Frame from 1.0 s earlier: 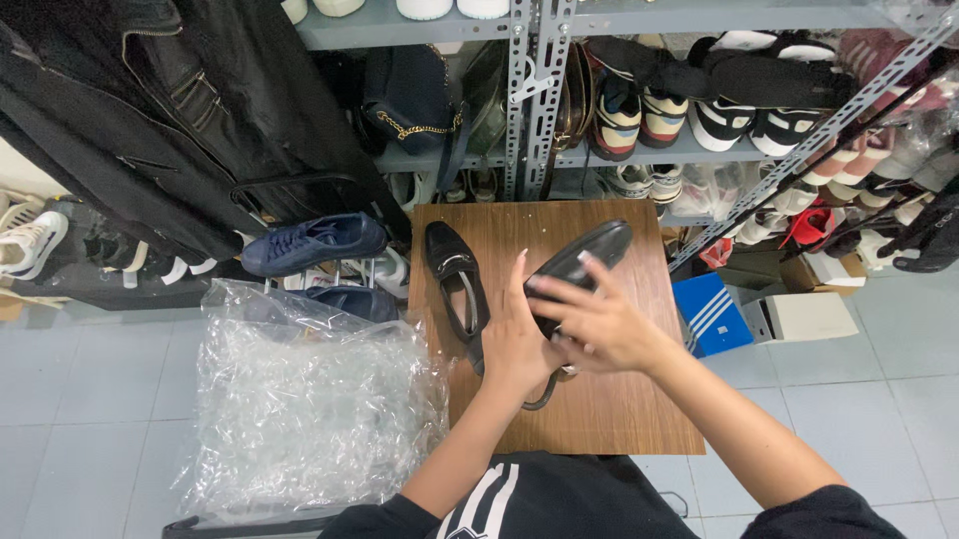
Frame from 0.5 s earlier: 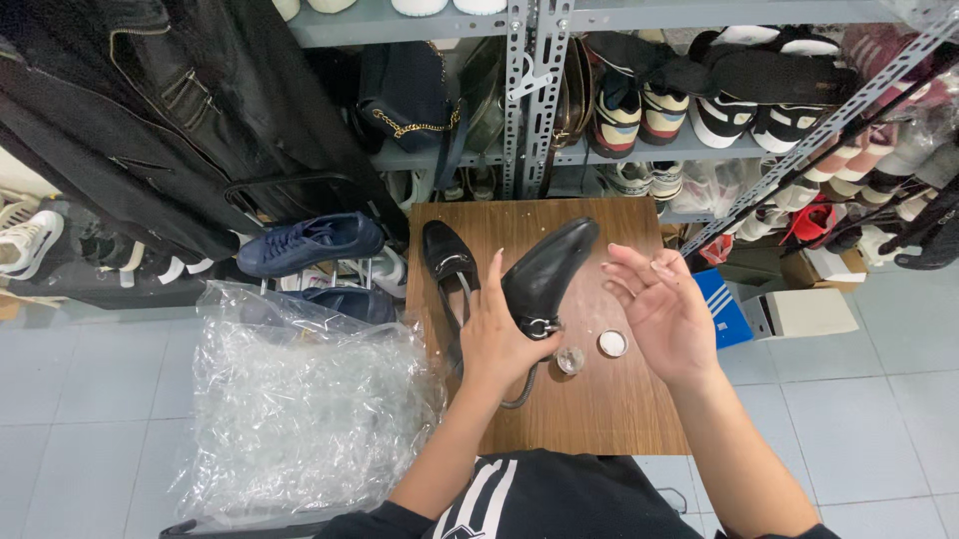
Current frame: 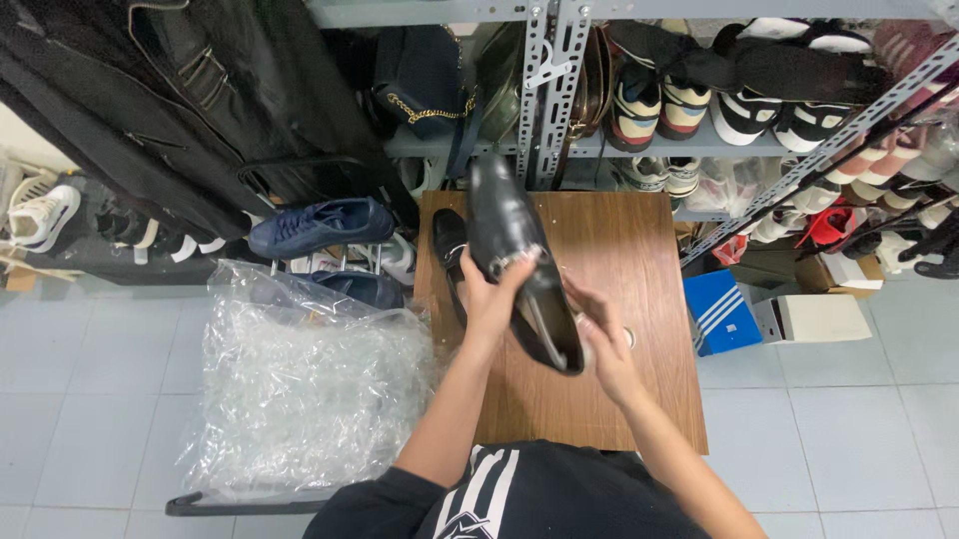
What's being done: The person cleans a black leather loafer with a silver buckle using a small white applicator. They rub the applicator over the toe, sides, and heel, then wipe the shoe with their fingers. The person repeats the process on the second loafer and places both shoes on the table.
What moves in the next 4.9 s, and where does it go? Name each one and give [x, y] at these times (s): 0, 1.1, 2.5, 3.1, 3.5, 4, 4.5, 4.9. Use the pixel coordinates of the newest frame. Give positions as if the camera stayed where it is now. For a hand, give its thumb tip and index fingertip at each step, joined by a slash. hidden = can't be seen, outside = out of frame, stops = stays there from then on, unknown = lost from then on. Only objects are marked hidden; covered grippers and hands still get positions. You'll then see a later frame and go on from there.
black leather loafer with silver buckle: [518, 262] [630, 258] [519, 252] stops
black leather loafer with silver buckle: [451, 260] [460, 265] [443, 277] [525, 301] [572, 295] [588, 322] [596, 346] [572, 338]
left hand: [529, 261]/[483, 234] [502, 279]/[439, 264] [416, 323]/[418, 302] [459, 334]/[457, 316] [508, 333]/[506, 325] [486, 315]/[482, 289] [496, 359]/[491, 324] [510, 387]/[512, 340]
right hand: [580, 320]/[574, 285] [662, 298]/[635, 289] [522, 283]/[534, 255] [529, 292]/[517, 279] [594, 279]/[558, 271] [640, 325]/[653, 283] [687, 350]/[675, 294] [664, 276]/[603, 271]

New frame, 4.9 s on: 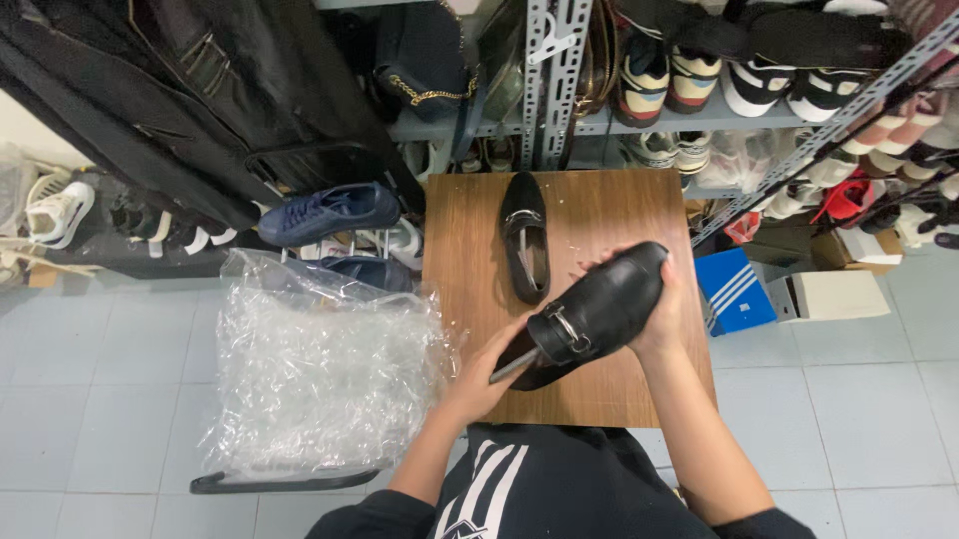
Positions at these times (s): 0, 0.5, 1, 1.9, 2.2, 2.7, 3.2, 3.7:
black leather loafer with silver buckle: [524, 235] [524, 235] [525, 239] [466, 249] stops
black leather loafer with silver buckle: [581, 317] [593, 243] [574, 242] [534, 245] stops
round jar lid with white lining: [627, 319] [627, 319] [627, 319] [629, 316] [625, 322] [604, 342] [600, 339] [596, 335]
left hand: [521, 368]/[522, 322] [559, 308]/[532, 264] [519, 250]/[511, 250] [562, 361]/[553, 336] [603, 345]/[578, 308] [580, 363]/[578, 321] [573, 342]/[574, 329] [579, 340]/[578, 308]
right hand: [674, 253]/[612, 250] [619, 234]/[590, 235] [573, 194]/[548, 217] [599, 337]/[629, 282] [594, 319]/[616, 283] [589, 362]/[599, 302] [593, 368]/[596, 323] [602, 332]/[585, 321]

